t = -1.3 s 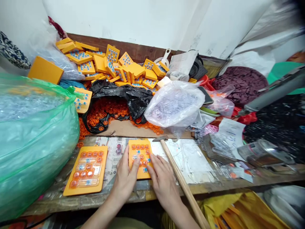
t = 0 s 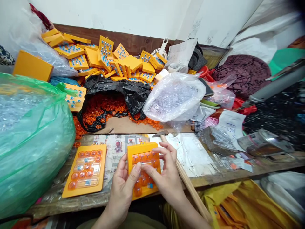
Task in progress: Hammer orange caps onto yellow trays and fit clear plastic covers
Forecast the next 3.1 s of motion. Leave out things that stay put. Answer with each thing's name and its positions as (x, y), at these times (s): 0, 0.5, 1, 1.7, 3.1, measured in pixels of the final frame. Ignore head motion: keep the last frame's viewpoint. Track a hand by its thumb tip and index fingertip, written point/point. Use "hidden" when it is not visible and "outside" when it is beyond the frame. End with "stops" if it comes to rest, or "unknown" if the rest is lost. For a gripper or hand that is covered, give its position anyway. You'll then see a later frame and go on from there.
yellow tray with orange caps: (144, 169) (145, 169) (142, 160) (141, 160) (138, 161)
clear plastic cover: (144, 165) (138, 153) stops
clear plastic cover: hidden hidden (154, 172) (146, 171) hidden
left hand: (139, 162)/(130, 148) (138, 157)/(134, 150) (135, 157)/(133, 147) (145, 173)/(127, 148) (141, 170)/(130, 157)
right hand: (144, 161)/(151, 151) (177, 136)/(177, 132) (159, 170)/(154, 165) (146, 174)/(160, 165) (149, 164)/(152, 161)

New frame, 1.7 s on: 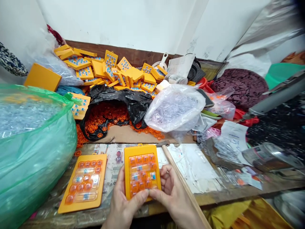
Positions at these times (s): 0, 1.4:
left hand: (146, 187)/(128, 159) (142, 184)/(131, 168)
right hand: (148, 189)/(161, 178) (150, 178)/(154, 174)

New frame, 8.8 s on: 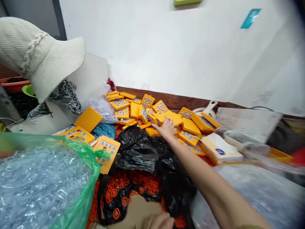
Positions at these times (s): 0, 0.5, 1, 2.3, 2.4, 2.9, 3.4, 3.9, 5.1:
stack of yellow trays: (168, 120) (157, 123) (179, 163) hidden hidden hidden hidden hidden hidden
orange cap: hidden hidden hidden hidden (144, 217) outside outside hidden outside
right hand: (159, 122)/(164, 118) (156, 118)/(158, 115) (190, 157)/(186, 157) unknown

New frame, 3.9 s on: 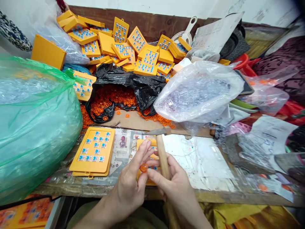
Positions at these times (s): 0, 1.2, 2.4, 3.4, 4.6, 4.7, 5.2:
wooden-handled hammer: (164, 167) (163, 163) (175, 164) (174, 165) (183, 173) (185, 171) (185, 172)
orange cap: (143, 168) (140, 148) (142, 148) stops
left hand: (145, 169)/(146, 144) (140, 148)/(140, 132) (135, 118)/(133, 122) (146, 149)/(150, 130) (139, 131)/(145, 125) (136, 125)/(142, 121) (144, 137)/(149, 138)
right hand: (147, 166)/(151, 155) (166, 171)/(158, 151) (161, 161)/(169, 142) (175, 174)/(168, 154) (180, 174)/(179, 158) (180, 172)/(181, 157) (179, 172)/(183, 156)

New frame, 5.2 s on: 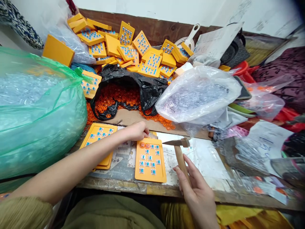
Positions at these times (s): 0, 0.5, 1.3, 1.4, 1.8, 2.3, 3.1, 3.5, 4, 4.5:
wooden-handled hammer: (183, 168) (181, 172) (181, 171) (179, 169) (185, 167) (186, 166) (190, 171) (178, 170) (188, 169) hidden
left hand: (145, 136)/(149, 137) (142, 127)/(145, 130) (152, 149)/(158, 132) (152, 149)/(157, 131) (148, 122)/(151, 122) (155, 125)/(155, 127) (156, 150)/(163, 137) (155, 150)/(161, 133) (139, 122)/(143, 122) (145, 134)/(150, 129)
right hand: (176, 169)/(181, 155) (175, 175)/(178, 161) (177, 176)/(179, 157) (176, 174)/(174, 156) (179, 167)/(185, 152) (180, 165)/(187, 153) (183, 174)/(183, 156) (180, 176)/(176, 157) (182, 166)/(189, 154) unknown

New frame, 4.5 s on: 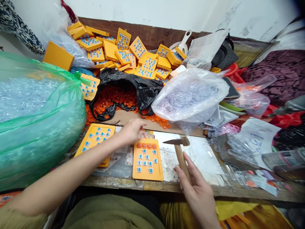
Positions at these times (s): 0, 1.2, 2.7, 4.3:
wooden-handled hammer: hidden (188, 166) (181, 162) (171, 168)
left hand: (142, 133)/(147, 127) (154, 126)/(157, 127) unknown

